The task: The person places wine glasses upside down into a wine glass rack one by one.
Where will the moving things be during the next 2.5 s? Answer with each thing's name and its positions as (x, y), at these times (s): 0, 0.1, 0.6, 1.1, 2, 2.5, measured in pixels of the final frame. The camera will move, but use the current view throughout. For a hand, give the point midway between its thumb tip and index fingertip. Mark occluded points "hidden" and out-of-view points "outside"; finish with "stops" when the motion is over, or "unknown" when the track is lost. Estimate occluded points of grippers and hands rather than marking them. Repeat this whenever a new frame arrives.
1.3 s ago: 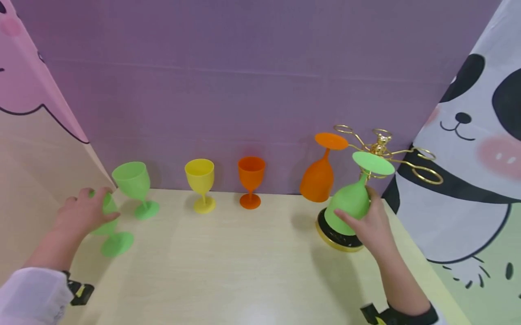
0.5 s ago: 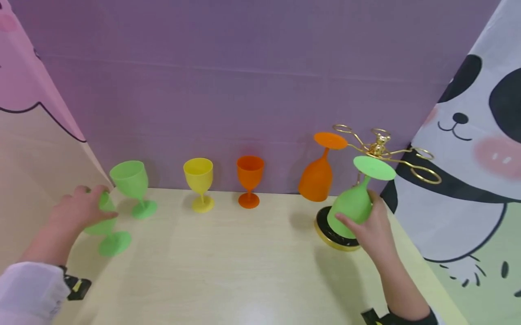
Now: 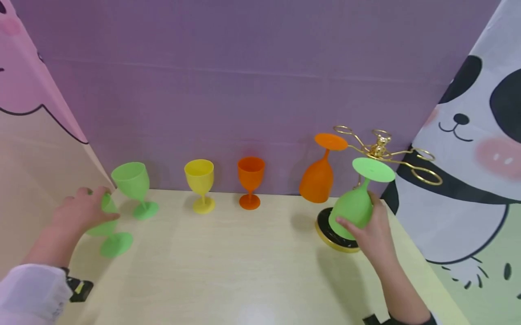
right hand: (355, 204) (355, 205) (357, 204) (373, 204) (422, 148) (391, 122)

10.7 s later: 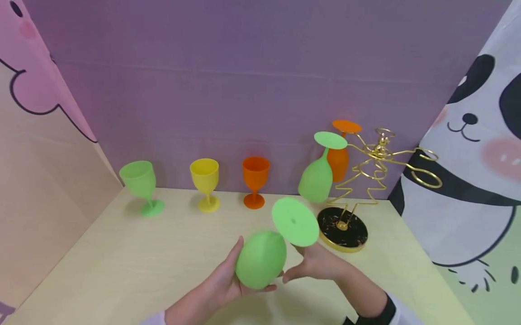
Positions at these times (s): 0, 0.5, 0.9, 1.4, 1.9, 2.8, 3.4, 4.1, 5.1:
green plastic wine glass: (268, 250) (275, 259) (274, 258) (274, 259) (273, 259) (271, 255) (273, 243) (309, 197) (334, 185)
left hand: (256, 238) (263, 244) (263, 246) (263, 248) (264, 249) (266, 247) (258, 234) (185, 175) (149, 142)
right hand: (282, 248) (277, 256) (275, 261) (271, 265) (272, 263) (270, 259) (274, 246) (308, 197) (335, 179)

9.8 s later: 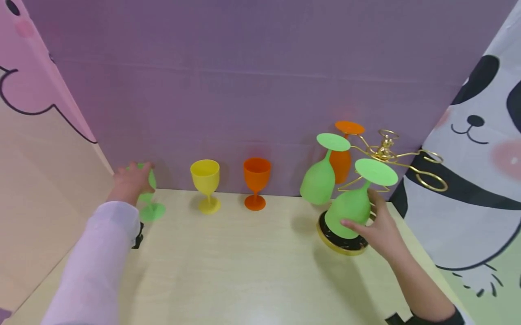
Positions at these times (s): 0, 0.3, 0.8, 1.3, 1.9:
right hand: (358, 203) (363, 203) (389, 203) (432, 178) (416, 126)

